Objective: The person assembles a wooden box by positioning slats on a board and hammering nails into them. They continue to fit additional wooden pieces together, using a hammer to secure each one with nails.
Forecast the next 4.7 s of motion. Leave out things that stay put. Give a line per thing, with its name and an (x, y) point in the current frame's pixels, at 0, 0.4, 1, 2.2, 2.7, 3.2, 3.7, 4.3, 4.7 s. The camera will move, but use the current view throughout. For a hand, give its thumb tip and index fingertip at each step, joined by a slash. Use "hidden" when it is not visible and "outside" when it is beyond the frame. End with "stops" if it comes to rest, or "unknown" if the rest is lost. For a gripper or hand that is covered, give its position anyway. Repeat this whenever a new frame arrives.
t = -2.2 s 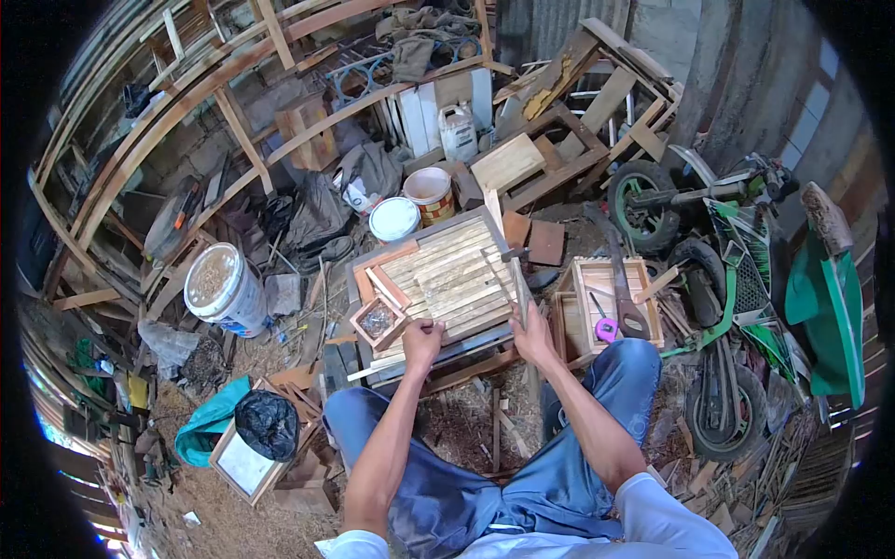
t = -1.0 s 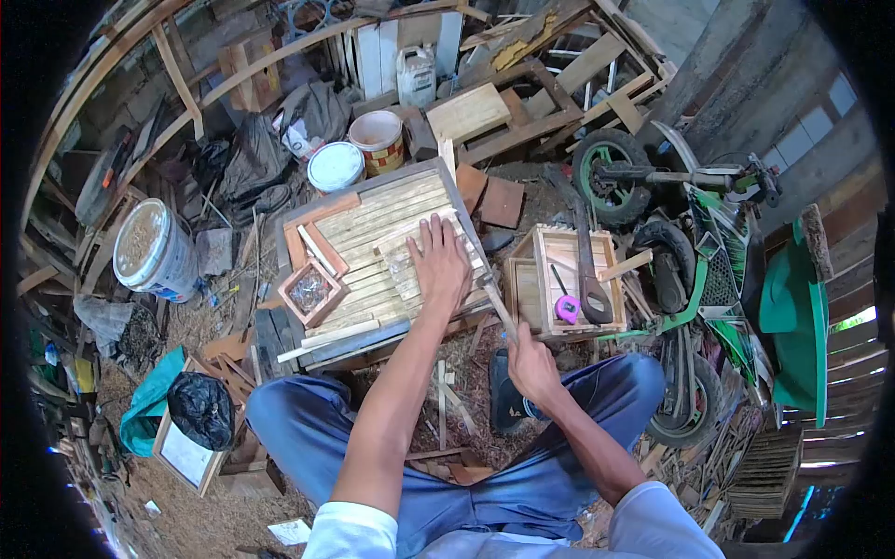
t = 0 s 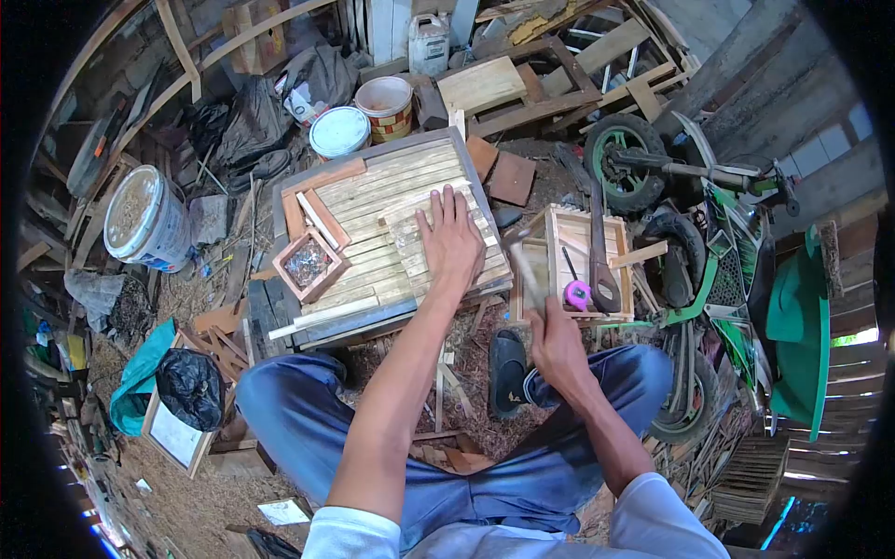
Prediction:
hammer with wooden handle: (531, 284) (545, 275) (531, 276) (396, 284) (370, 287) (379, 276) (394, 277) (389, 283) (385, 286)
left hand: (467, 217)/(456, 194) (465, 216)/(454, 193) (465, 218)/(456, 194) (315, 294)/(316, 282) (298, 260)/(303, 250) (313, 265)/(315, 258) (306, 258)/(311, 248) (306, 252)/(301, 244) (305, 249)/(301, 239)
right hand: (536, 315)/(544, 311) (532, 317)/(541, 310) (528, 300)/(537, 295) (405, 316)/(410, 292) (385, 317)/(384, 290) (396, 311)/(395, 283) (407, 311)/(409, 285) stops

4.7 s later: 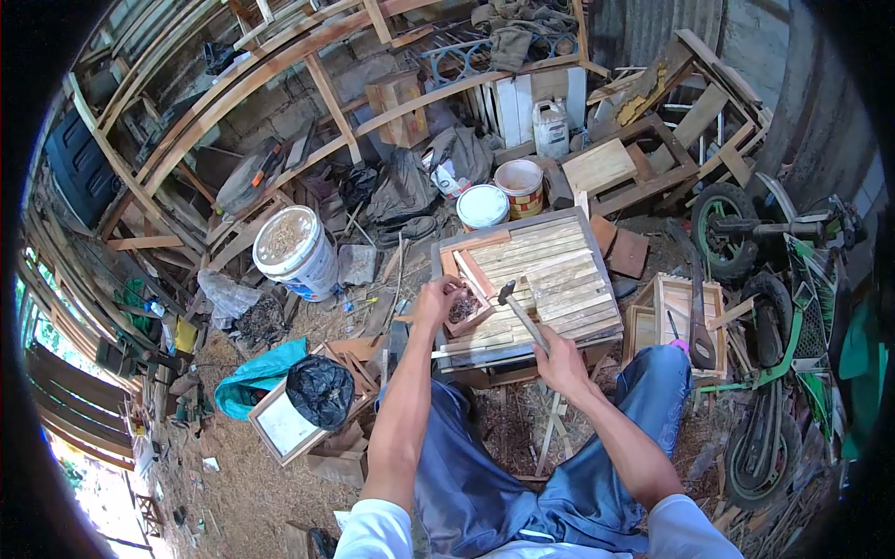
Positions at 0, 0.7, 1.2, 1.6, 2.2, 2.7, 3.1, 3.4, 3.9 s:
hammer with wooden handle: (526, 321) (531, 322) (532, 322) (535, 321) (525, 322) (509, 352) (509, 362) stops
left hand: (463, 292)/(459, 284) (464, 303)/(460, 297) (465, 302)/(465, 298) (464, 302)/(463, 296) (459, 295)/(459, 288) (469, 344)/(467, 341) (488, 355)/(485, 351) stops
right hand: (538, 346)/(540, 326) (540, 347)/(543, 327) (542, 345)/(546, 326) (544, 346)/(548, 327) (536, 348)/(539, 328) (517, 372)/(521, 360) (516, 382)/(521, 371) (519, 387)/(525, 378) (521, 384)/(527, 376)

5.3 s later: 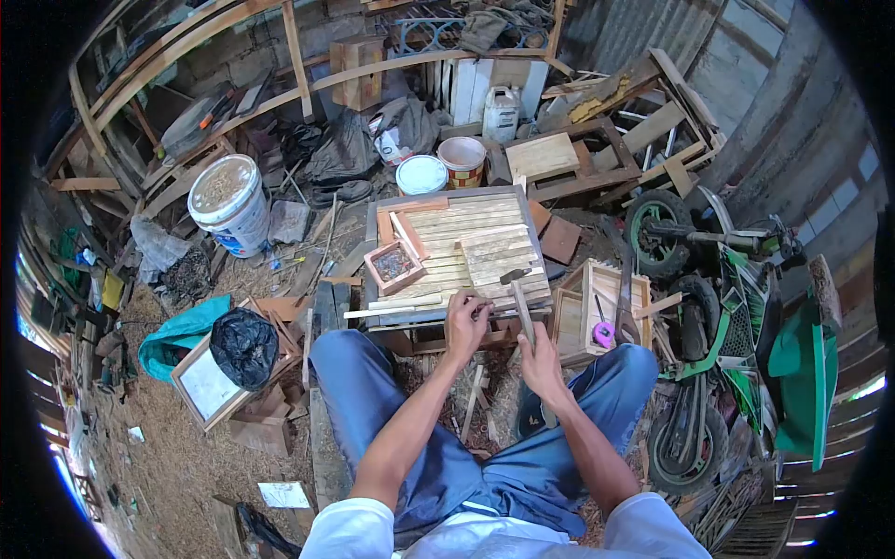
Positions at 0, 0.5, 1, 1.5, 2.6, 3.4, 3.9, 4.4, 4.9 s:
hammer with wooden handle: (524, 313) (517, 320) (503, 319) (506, 308) (530, 303) (515, 283) (500, 287) (544, 302) (553, 292)
left hand: (488, 305)/(486, 300) (484, 305)/(483, 301) (484, 308)/(479, 303) (485, 308)/(481, 304) (477, 300)/(474, 292) (490, 302)/(487, 294) (488, 319)/(487, 315) (468, 248)/(464, 241) (463, 240)/(462, 238)
right hand: (523, 336)/(529, 329) (519, 344)/(524, 337) (511, 342)/(519, 336) (515, 341)/(522, 334) (525, 321)/(528, 314) (499, 309)/(503, 304) (496, 309)/(498, 309) (527, 305)/(538, 311) (535, 302)/(541, 297)

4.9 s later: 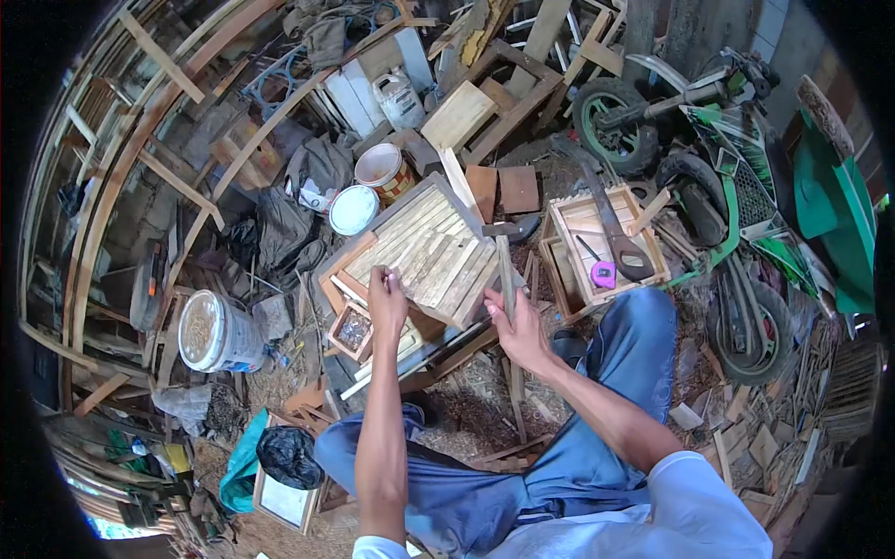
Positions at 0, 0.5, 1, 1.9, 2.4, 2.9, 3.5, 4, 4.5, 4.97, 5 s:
hammer with wooden handle: (508, 285) (540, 263) (539, 259) (543, 266) (543, 263) (534, 263) (541, 263) (532, 260) (548, 261) stops
pale slatted wooden box: (447, 277) (467, 259) (466, 261) (464, 268) stops
left hand: (394, 277)/(393, 274) (443, 305)/(440, 298) (470, 263)/(470, 252) (488, 266)/(490, 257) (495, 272)/(501, 262) stops
right hand: (492, 307)/(498, 296) (517, 277)/(528, 264) (506, 286)/(525, 260) (509, 283)/(528, 272) (507, 282)/(528, 270) (506, 283)/(528, 271) (508, 284)/(527, 273) (507, 286)/(524, 272) (520, 283)/(532, 273) stops

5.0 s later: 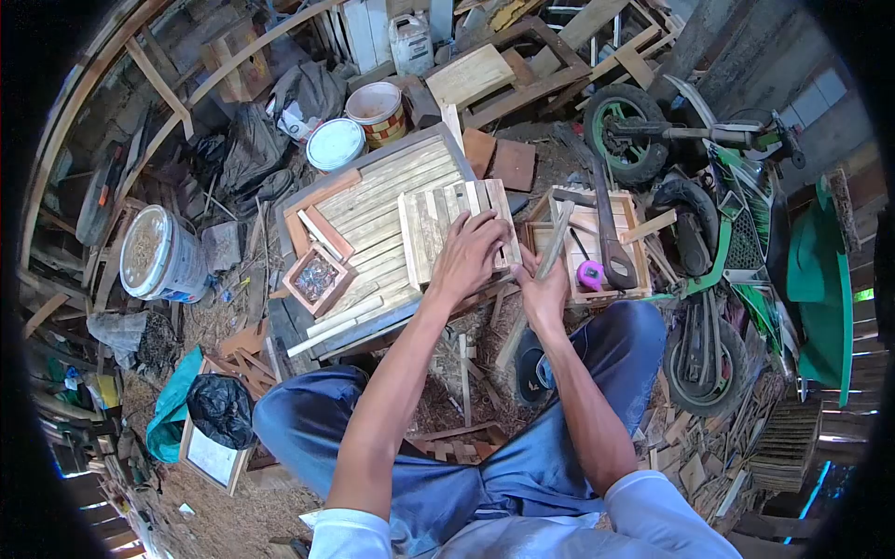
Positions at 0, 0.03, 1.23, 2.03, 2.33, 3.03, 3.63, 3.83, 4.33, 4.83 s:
left hand: (499, 243)/(503, 236) (499, 243)/(504, 236) (486, 235)/(487, 224) (496, 244)/(497, 237) (495, 245)/(497, 236) (494, 244)/(496, 236) (490, 239)/(493, 229) (489, 231)/(488, 228) (503, 250)/(508, 243) (500, 255)/(505, 246)

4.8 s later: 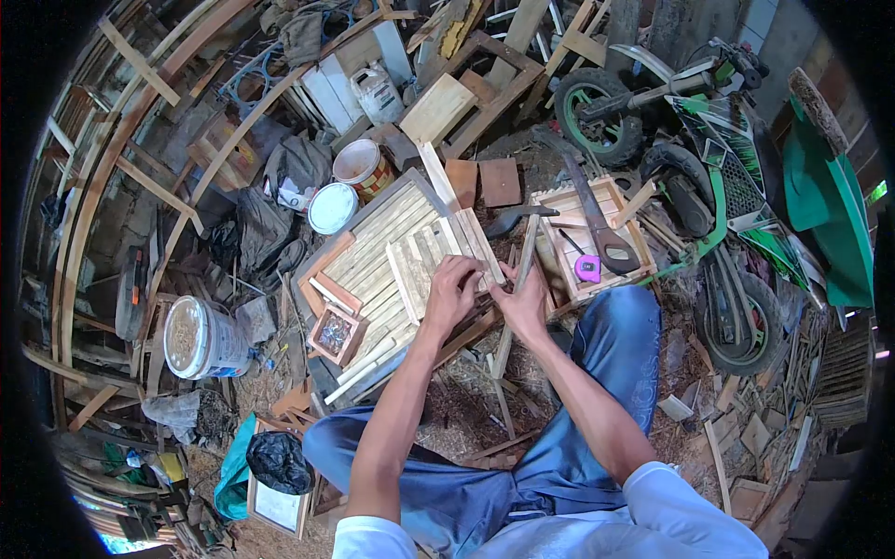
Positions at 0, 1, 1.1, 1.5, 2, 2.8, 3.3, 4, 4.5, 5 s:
hammer with wooden handle: (524, 260) (523, 259) (523, 261) (523, 260) (522, 259) (521, 302) stops
right hand: (493, 285)/(513, 272) (492, 284)/(512, 270) (491, 285)/(512, 271) (492, 287)/(512, 272) (492, 286)/(511, 270) (524, 322)/(533, 317) (525, 328)/(537, 318) (525, 329)/(536, 325) stops

